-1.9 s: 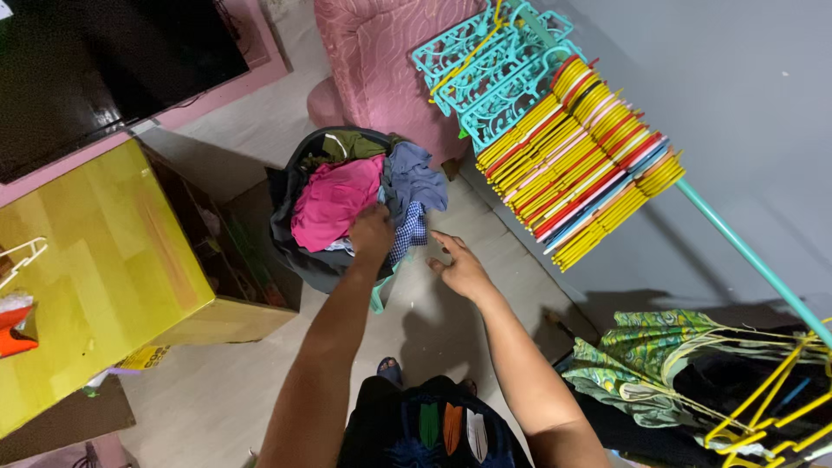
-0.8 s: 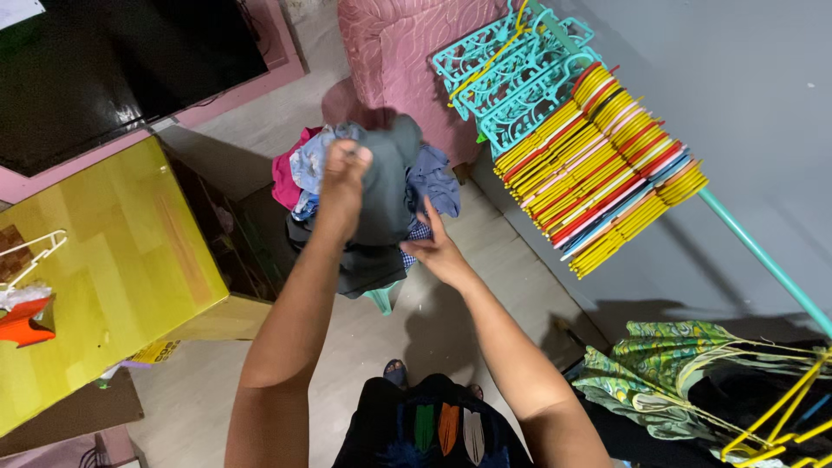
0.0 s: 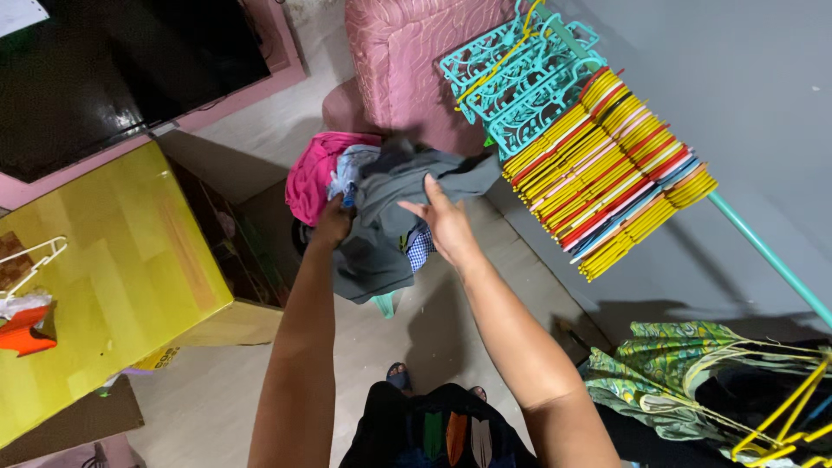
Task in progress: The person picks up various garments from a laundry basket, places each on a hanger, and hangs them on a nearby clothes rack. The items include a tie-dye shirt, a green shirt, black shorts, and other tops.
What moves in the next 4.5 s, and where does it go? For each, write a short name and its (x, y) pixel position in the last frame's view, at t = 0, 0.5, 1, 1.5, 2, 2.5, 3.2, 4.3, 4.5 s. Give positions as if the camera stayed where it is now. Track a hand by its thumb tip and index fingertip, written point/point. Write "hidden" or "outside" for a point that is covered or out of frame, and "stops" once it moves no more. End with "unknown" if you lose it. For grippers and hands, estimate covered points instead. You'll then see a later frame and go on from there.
dark gray shorts: (393, 211) (443, 171) (529, 196) (488, 240) (473, 290) (482, 306) (485, 309) (485, 299) (490, 300)
light blue patterned garment: (348, 175) (346, 181) (356, 188) (370, 200) stops
left hand: (358, 204)/(353, 195) (346, 212)/(344, 211) (377, 223)/(369, 197) (453, 287)/(465, 268) (460, 266)/(459, 267) (485, 268)/(479, 276) (470, 285)/(462, 277) (492, 275)/(491, 265) (467, 296)/(459, 281)
right hand: (433, 177)/(416, 178) (500, 161)/(453, 135) (620, 170)/(568, 137) (553, 187)/(518, 181) (488, 262)/(480, 256) (504, 297)/(501, 275) (526, 280)/(507, 282) (512, 291)/(507, 279) (530, 282)/(519, 270)

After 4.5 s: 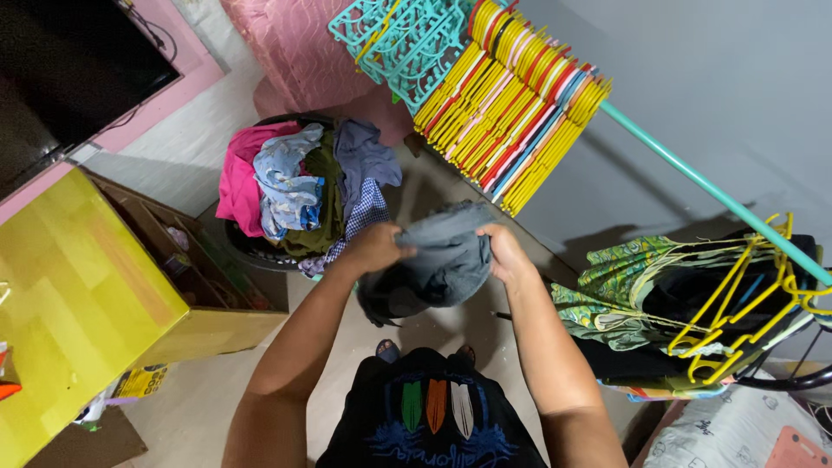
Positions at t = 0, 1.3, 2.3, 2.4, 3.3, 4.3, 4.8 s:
dark gray shorts: (439, 257) (441, 252) (438, 252) (418, 239) (423, 266) (428, 279) (424, 270)
left hand: (415, 258)/(407, 247) (420, 251)/(417, 243) (389, 220)/(381, 214) (317, 195)/(324, 196) (403, 231)/(410, 230) (415, 271)/(423, 228) (411, 278)/(418, 231)
right hand: (473, 231)/(464, 223) (468, 233)/(455, 230) (449, 238)/(456, 224) (469, 240)/(489, 224) (449, 262)/(452, 225) (422, 261)/(412, 249) (456, 259)/(454, 244)

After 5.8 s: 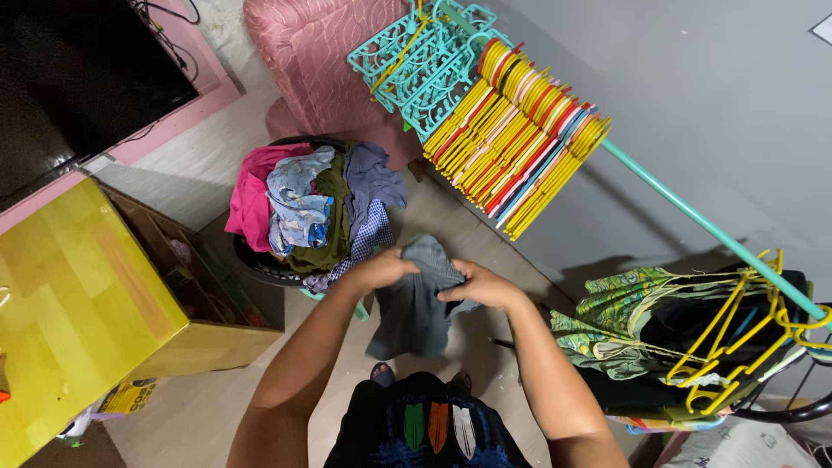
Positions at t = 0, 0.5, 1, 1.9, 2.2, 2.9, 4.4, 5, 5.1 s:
dark gray shorts: (420, 294) (442, 293) (440, 275) (424, 258) (422, 268) (465, 254) (463, 262) (433, 282) (434, 283)
left hand: (421, 269)/(423, 261) (416, 251)/(402, 231) (427, 268)/(435, 258) (336, 230)/(338, 214) (357, 226)/(345, 238) (456, 310)/(453, 299) (451, 275)/(441, 225) (406, 253)/(403, 230) (412, 256)/(404, 236)
right hand: (442, 296)/(435, 278) (459, 262)/(444, 265) (463, 232)/(429, 240) (511, 258)/(504, 255) (516, 250)/(499, 246) (479, 250)/(466, 236) (448, 268)/(449, 286) (515, 271)/(507, 250) (520, 269)/(509, 249)

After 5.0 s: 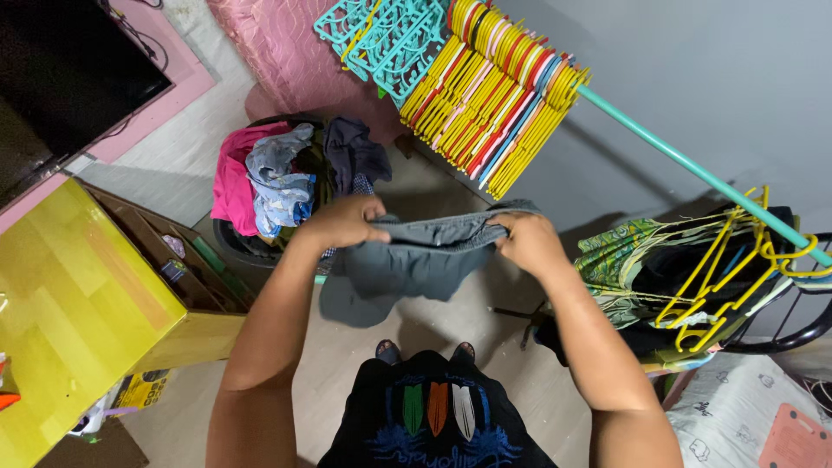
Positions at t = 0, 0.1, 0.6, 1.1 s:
dark gray shorts: (416, 260) (417, 260) (437, 242) (413, 251)
left hand: (385, 232)/(382, 210) (391, 235)/(384, 216) (399, 198)/(394, 193) (415, 216)/(412, 208)
right hand: (498, 242)/(489, 221) (502, 239)/(490, 220) (506, 248)/(491, 230) (536, 148)/(541, 149)

